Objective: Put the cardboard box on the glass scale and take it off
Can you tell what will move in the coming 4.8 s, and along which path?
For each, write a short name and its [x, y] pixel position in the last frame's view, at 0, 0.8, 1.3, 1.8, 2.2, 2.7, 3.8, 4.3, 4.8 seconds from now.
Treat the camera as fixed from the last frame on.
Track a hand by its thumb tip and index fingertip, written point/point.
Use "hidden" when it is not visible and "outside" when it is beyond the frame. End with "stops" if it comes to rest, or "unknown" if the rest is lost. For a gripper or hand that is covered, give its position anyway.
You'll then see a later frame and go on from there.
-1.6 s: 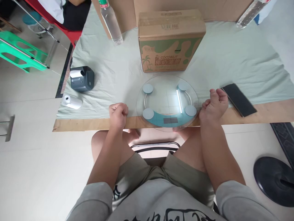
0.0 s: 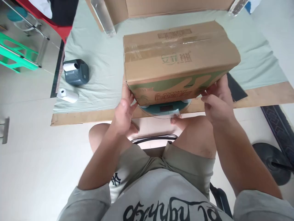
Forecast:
brown and green cardboard box: [177, 63] [176, 68] [176, 68] [176, 68] [176, 68] [176, 68] [177, 59] [161, 25] [160, 36]
left hand: [126, 97]/[140, 84] [122, 97]/[123, 103] [127, 105]/[119, 112] [127, 106]/[120, 111] [128, 106]/[119, 111] [125, 102]/[118, 111] [138, 85]/[146, 80] unknown
right hand: [198, 92]/[209, 74] [215, 95]/[215, 100] [207, 95]/[204, 106] [205, 93]/[203, 106] [204, 95]/[202, 107] [207, 97]/[203, 97] [222, 69]/[205, 61] [197, 10]/[180, 13] [189, 22]/[174, 27]

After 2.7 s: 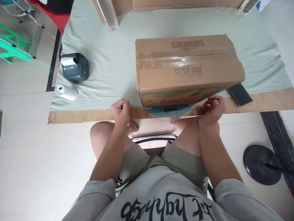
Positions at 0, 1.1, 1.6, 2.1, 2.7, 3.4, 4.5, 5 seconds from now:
brown and green cardboard box: [186, 70] [187, 61] [170, 22] [168, 33] [168, 26] [168, 26] [168, 26] [165, 26]
left hand: [128, 102]/[120, 112] [148, 89]/[153, 82] unknown
right hand: [213, 101]/[209, 101] [237, 76]/[217, 65] [212, 8]/[193, 10] [200, 20]/[184, 25] [219, 81]/[217, 82] unknown

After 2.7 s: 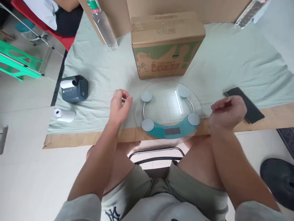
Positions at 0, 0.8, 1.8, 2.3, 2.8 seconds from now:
brown and green cardboard box: [166, 45] [166, 45] [166, 45] [163, 47] [193, 8]

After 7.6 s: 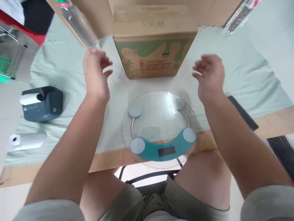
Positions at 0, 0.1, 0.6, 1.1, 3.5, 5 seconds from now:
brown and green cardboard box: [154, 42] [154, 42] [154, 42] [154, 42] [187, 108] [180, 102]
left hand: [101, 60]/[102, 61] [90, 109]/[74, 120] [114, 148]/[102, 159] [118, 146]/[104, 156] [104, 139]/[128, 137] [116, 148]/[106, 156]
right hand: [207, 61]/[204, 64] [237, 101]/[239, 116] [223, 131]/[227, 142] [213, 129]/[218, 139] [269, 139]/[240, 143] [217, 127]/[220, 142]

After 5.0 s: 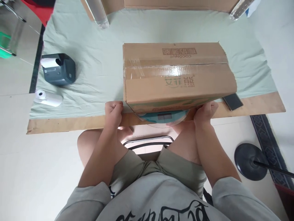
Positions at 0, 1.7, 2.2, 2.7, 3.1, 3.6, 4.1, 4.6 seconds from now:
brown and green cardboard box: [177, 76] [175, 76] [175, 81] [181, 17] [162, 27] [164, 33] [181, 23] [183, 70]
left hand: [122, 108]/[113, 113] [118, 75]/[128, 79] [128, 109]/[134, 106] [127, 40]/[136, 31] [134, 19]/[140, 27] [136, 35]/[137, 40] [139, 26]/[148, 31] [120, 114]/[152, 91]
right hand: [205, 96]/[206, 110] [230, 78]/[211, 87] [221, 92]/[206, 93] [234, 40]/[206, 44] [191, 24]/[182, 25] [183, 42]/[183, 36] [211, 48]/[207, 39] [219, 105]/[210, 95]

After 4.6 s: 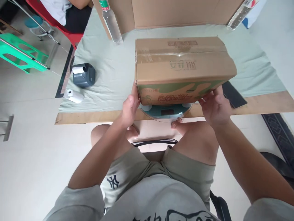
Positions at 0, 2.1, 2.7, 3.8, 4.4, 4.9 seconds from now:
brown and green cardboard box: [181, 69] [176, 77] [176, 66] [166, 39] [166, 37] [166, 37]
left hand: [130, 92]/[154, 84] [130, 99]/[123, 109] [141, 99]/[144, 72] [141, 45]/[138, 41] [129, 95]/[120, 102] [131, 96]/[122, 101]
right hand: [213, 95]/[206, 88] [198, 94]/[201, 99] [220, 84]/[201, 77] [194, 41]/[187, 43] [204, 88]/[208, 100] [201, 90]/[204, 99]

